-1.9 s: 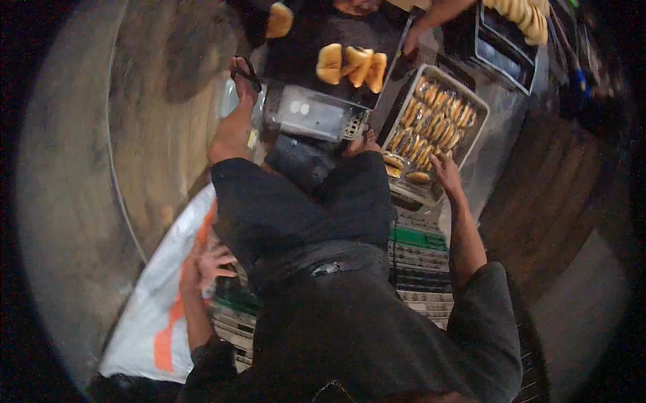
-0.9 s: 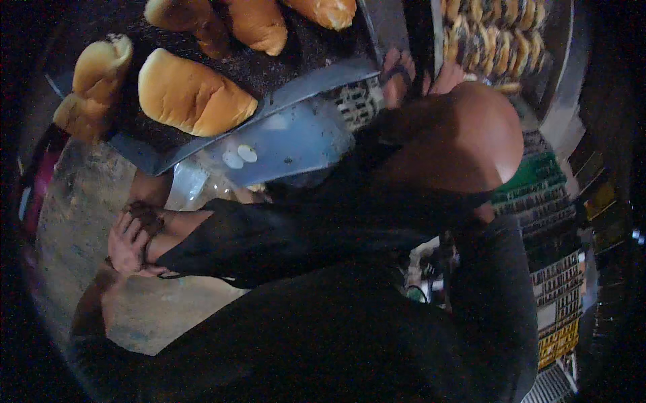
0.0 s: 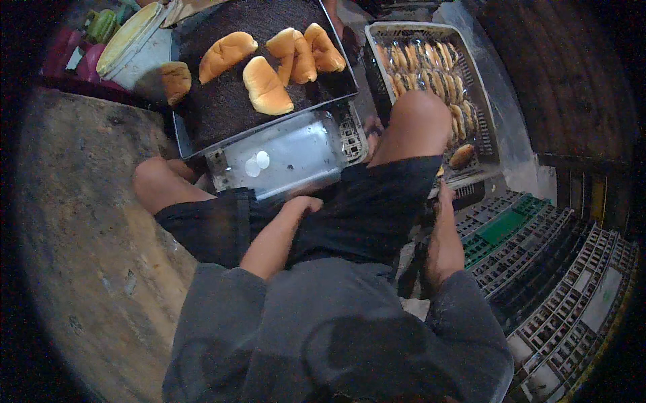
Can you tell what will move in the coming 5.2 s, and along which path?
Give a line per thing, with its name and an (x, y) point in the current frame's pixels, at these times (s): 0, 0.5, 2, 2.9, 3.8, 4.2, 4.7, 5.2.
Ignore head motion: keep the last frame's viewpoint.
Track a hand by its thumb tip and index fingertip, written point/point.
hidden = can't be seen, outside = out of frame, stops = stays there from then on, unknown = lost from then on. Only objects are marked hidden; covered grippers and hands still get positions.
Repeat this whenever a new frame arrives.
long bun with chocolate sprinkles: (226, 55) (226, 55) (226, 55) (222, 62) (261, 32) (245, 30) (267, 11) (476, 167)
clear plastic bag with sticker: hidden hidden (286, 166) (168, 64) (166, 82) (235, 38) (256, 23) (477, 166)
left hand: (325, 211)/(322, 212) (308, 244)/(312, 240) (293, 167)/(282, 185) (128, 66)/(138, 66) (116, 102)/(138, 94) (171, 69)/(194, 54) (268, 16)/(274, 21) (291, 183)/(266, 192)
right hand: (440, 177)/(448, 186) (440, 187)/(439, 191) (286, 40)/(293, 29) (246, 52)/(234, 40) (285, 0)/outside (281, 3)/outside (313, 35)/outside (481, 153)/(502, 164)

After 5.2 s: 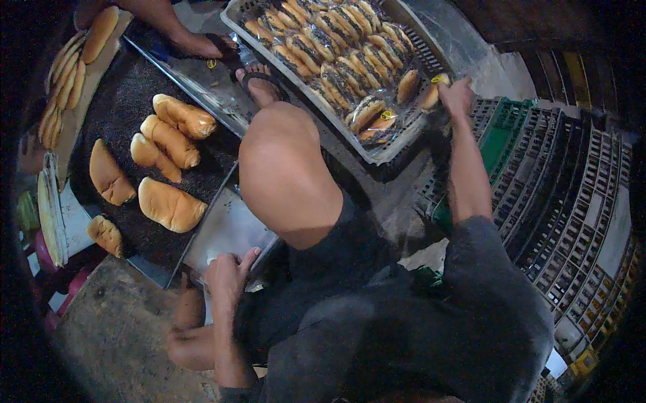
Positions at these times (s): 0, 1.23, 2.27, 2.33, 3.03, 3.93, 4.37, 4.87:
long bun with chocolate sprinkles: (434, 93) hidden hidden hidden hidden (421, 88) stops
long bun with chocolate sprinkles: hidden (103, 197) (109, 175) (109, 174) (113, 235) (434, 89) (165, 184) (178, 262)
clear plastic bag with sticker: (434, 91) hidden hidden hidden hidden (421, 88) stops
clear plastic bag with sticker: hidden (102, 264) (99, 271) (97, 264) (111, 243) (435, 87) (166, 189) (175, 263)
left hand: (253, 252)/(241, 270) (86, 294)/(90, 275) (90, 310)/(83, 282) (90, 305)/(85, 278) (105, 274)/(105, 233) (246, 243)/(237, 263) (114, 220)/(146, 167) (149, 282)/(158, 256)
right hand: (433, 75)/(462, 75) (116, 189)/(132, 175) (130, 157)/(117, 149) (119, 157)/(111, 144) (96, 226)/(85, 152) (429, 81)/(462, 73) unknown

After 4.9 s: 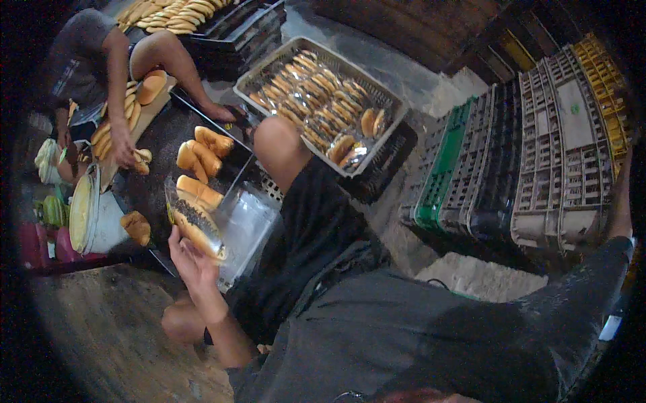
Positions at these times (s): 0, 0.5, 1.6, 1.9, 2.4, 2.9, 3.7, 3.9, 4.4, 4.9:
yellow plastic basket: (604, 106) outside (313, 91) (295, 87) stops
long bun with chocolate sprinkles: (197, 227) (186, 232) (185, 238) (151, 180) (270, 80) hidden hidden hidden hidden hidden
wide bun with chocolate sprinkles: (141, 161) (141, 161) (141, 161) (141, 161) (141, 161) (141, 161) (141, 161) (144, 159) (154, 160) (166, 173)
clear plastic bag with sticker: (195, 222) (182, 223) (182, 233) (148, 177) (270, 76) hidden hidden hidden hidden hidden
clear plastic bag with sticker: hidden hidden hidden hidden (247, 231) (209, 220) (128, 229) (110, 239) (107, 249) (137, 222)
left hand: (171, 230)/(184, 214) (153, 248)/(179, 220) (167, 243)/(181, 226) (127, 212)/(147, 182) (258, 233)/(247, 253) (228, 224)/(230, 241) (109, 257)/(119, 252) (107, 262)/(116, 252) (110, 278)/(119, 258) (114, 261)/(128, 250)
right hand: (574, 110)/(586, 115) outside (281, 122)/(287, 100) (159, 124)/(167, 102) (278, 80)/(279, 65) (217, 91)/(218, 82) (149, 170)/(154, 152) (139, 151)/(145, 130) (162, 154)/(164, 142) (156, 154)/(158, 138)

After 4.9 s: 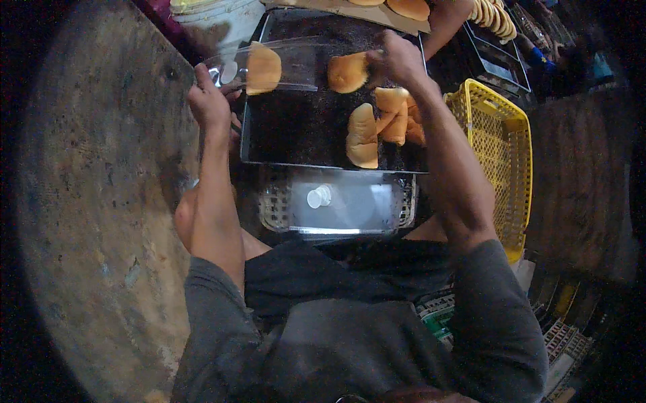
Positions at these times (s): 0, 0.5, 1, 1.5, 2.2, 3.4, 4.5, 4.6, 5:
wide bun with chocolate sprinkles: (348, 73) (381, 82) (418, 95) (341, 41) (483, 117) (474, 118) stops
wrinkled bun with chocolate sprinkles: hidden hidden (438, 63) (438, 63) (438, 63) (438, 63) (415, 75) (401, 69) (373, 54)
clear plastic bag with sticker: (271, 66) (298, 60) (317, 70) (335, 43) (483, 117) (474, 118) stops
clear plastic bag with sticker: hidden hidden hidden hidden (345, 204) (282, 70) (292, 64) (313, 61) (338, 58)
left hand: (200, 64)/(223, 72) (247, 64)/(269, 65) (235, 32)/(248, 35) (297, 57)/(317, 50) (361, 228)/(333, 221) (223, 54)/(226, 70) (217, 51)/(238, 54) (240, 48)/(256, 49) (331, 68)/(334, 72)
right hand: (368, 53)/(383, 45) (428, 70)/(422, 52) (465, 85)/(459, 61) (414, 95)/(438, 69) (477, 120)/(500, 118) (335, 77)/(349, 74) (454, 58)/(441, 48) (442, 60)/(432, 46) (422, 84)/(441, 64)

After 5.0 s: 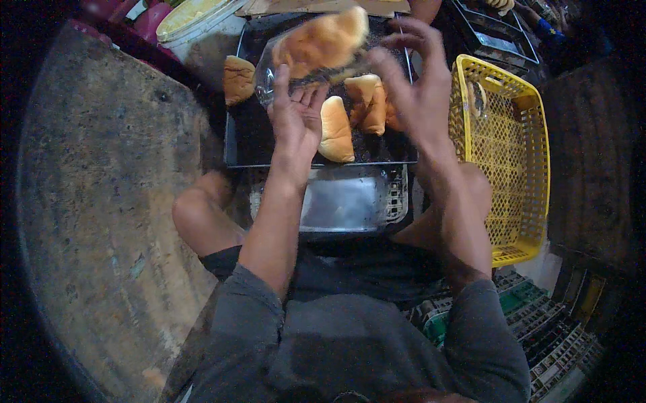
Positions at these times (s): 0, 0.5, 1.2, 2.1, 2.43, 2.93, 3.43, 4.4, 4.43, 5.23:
wrinkled bun with chocolate sprinkles: (319, 45) (399, 32) (489, 109) (498, 111) stops
tapered bun with chocolate sprinkles: hidden hidden hidden (298, 70) (302, 57) (321, 34) (361, 70) (478, 67) (489, 79) (501, 111)
clear plastic bag with sticker: (303, 55) (388, 34) (489, 107) (498, 111) stops
clear plastic bag with sticker: hidden hidden (332, 197) (330, 99) (219, 60) (247, 75) (263, 73) (474, 67) (486, 79) (500, 111)
left hand: (280, 68)/(294, 70) (344, 35)/(376, 36) (342, 222)/(315, 215) (256, 87)/(268, 95) (167, 91)/(193, 88) (170, 99)/(197, 89) (191, 78)/(215, 84) (413, 69)/(407, 78) (408, 104)/(397, 110) (336, 222)/(312, 227)
right hand: (361, 64)/(384, 37) (433, 48)/(453, 19) (497, 89)/(505, 94) (381, 96)/(372, 113) (319, 78)/(318, 47) (336, 29)/(349, 21) (384, 31)/(383, 36) (481, 85)/(502, 74) (488, 93)/(510, 84) (501, 110)/(519, 111)

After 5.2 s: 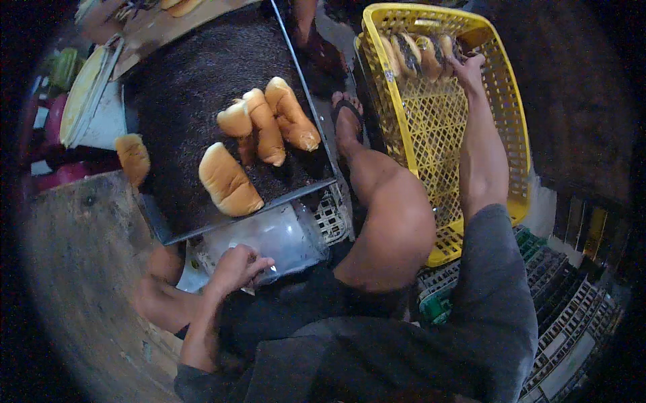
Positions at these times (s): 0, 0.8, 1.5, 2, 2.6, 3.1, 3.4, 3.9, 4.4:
pale-edged golden bun: (229, 180) (229, 180) (183, 155) (188, 155) (138, 172) (319, 33) (478, 55) (462, 63) (462, 63)
clear plastic bag with sticker: (268, 245) (190, 229) (94, 188) (124, 164) (138, 177) (319, 32) (478, 55) (462, 63) (462, 63)
clear plastic bag with sticker: hidden hidden hidden hidden hidden hidden (268, 241) (242, 200) (186, 153)
left hand: (276, 265)/(257, 274) (140, 215)/(166, 203) (92, 212)/(113, 183) (96, 201)/(114, 179) (111, 183)/(136, 141) (206, 136)/(239, 129) (286, 258)/(260, 255) (288, 231)/(266, 231) (133, 165)/(152, 158)
right hand: (446, 55)/(469, 50) (254, 226)/(254, 208) (227, 155)/(222, 134) (208, 131)/(201, 110) (153, 162)/(171, 85) (325, 68)/(350, 12) (472, 61)/(491, 58) (322, 214)/(312, 165) (191, 142)/(211, 145)

